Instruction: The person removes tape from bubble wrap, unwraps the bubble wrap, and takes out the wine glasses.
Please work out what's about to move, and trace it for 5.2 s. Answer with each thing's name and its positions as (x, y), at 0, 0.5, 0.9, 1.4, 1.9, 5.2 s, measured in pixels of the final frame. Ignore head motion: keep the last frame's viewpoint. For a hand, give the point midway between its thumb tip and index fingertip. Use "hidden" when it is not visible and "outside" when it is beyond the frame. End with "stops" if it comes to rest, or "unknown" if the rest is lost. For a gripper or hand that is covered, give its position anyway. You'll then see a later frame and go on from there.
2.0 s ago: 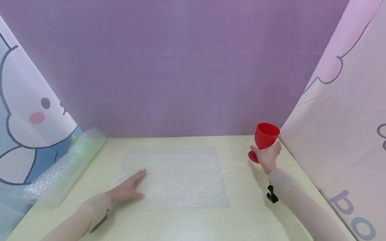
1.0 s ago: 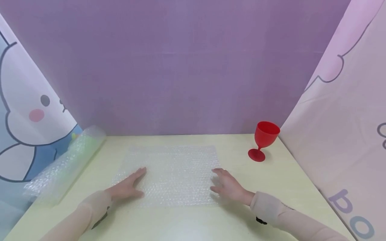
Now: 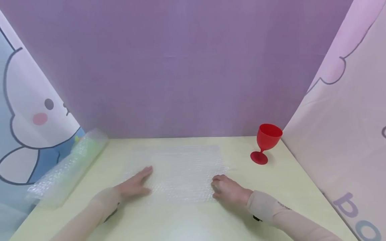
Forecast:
clear bubble wrap sheet: (174, 173) (182, 162) stops
left hand: (150, 179) (159, 169) (161, 166) stops
right hand: (213, 193) (219, 183) (219, 180) (217, 177) (217, 177) (215, 171)

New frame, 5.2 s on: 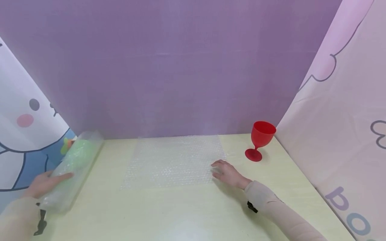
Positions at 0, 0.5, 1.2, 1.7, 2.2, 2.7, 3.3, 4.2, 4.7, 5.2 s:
clear bubble wrap sheet: hidden hidden (120, 171) (160, 175) (174, 177) (184, 179) (188, 183) (188, 185) stops
green wine glass: hidden hidden (122, 155) (161, 158) (175, 161) (182, 164) (186, 169) (187, 171) stops
right hand: (211, 170) (212, 166) (203, 170) (186, 179) (181, 178) (192, 180) (195, 186) (197, 184) (198, 177) (192, 170)

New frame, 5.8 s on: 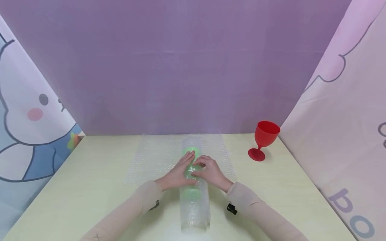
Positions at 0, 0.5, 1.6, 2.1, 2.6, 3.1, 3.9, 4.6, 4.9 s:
right hand: (190, 170) (193, 171) (194, 171) (195, 169) (195, 168) (196, 168) (196, 167) stops

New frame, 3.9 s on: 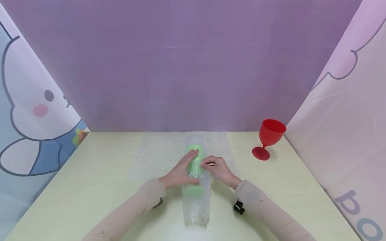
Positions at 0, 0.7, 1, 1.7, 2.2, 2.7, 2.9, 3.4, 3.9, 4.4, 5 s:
clear bubble wrap sheet: (197, 180) (197, 180) (197, 180) (199, 180) stops
right hand: (199, 165) (201, 164) (202, 165) (212, 164) (224, 167) (231, 170) (235, 169) (229, 153) (212, 170) (212, 178) (212, 178)

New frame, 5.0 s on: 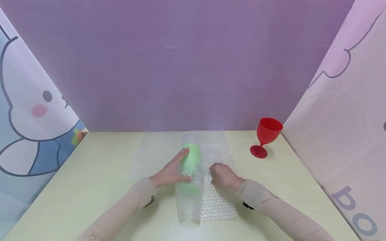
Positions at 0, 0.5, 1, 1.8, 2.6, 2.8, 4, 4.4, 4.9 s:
clear bubble wrap sheet: (201, 179) (198, 178) (197, 178) (200, 178) (198, 179) (197, 179) (187, 179) (184, 179) (180, 180)

